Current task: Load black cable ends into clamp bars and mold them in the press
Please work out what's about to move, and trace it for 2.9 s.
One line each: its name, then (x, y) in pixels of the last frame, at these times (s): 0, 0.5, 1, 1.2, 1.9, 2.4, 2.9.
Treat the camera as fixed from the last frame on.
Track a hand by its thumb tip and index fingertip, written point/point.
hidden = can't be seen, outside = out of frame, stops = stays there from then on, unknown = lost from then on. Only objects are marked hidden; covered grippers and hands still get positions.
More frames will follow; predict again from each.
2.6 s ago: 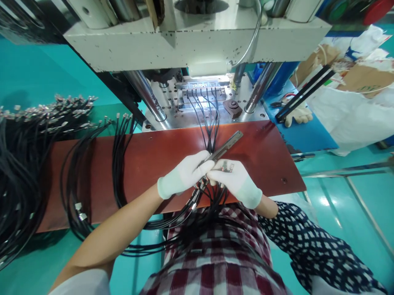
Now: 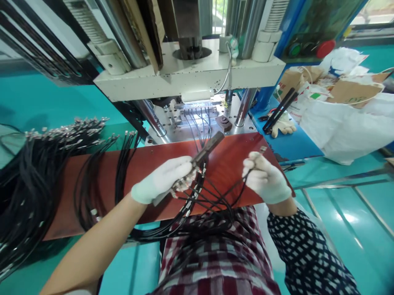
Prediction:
metal clamp bar: (195, 163) (200, 170) (198, 171) (198, 170) (197, 171) stops
bunch of black cables: (219, 210) (210, 209) (210, 209) (210, 209) (208, 211) stops
left hand: (191, 166)/(193, 175) (201, 172)/(197, 180) stops
right hand: (245, 162)/(239, 164) (207, 169)/(210, 178) (219, 166)/(218, 169) (214, 167)/(213, 174) (213, 171)/(211, 171) (214, 170)/(214, 169) (208, 176)/(210, 181)

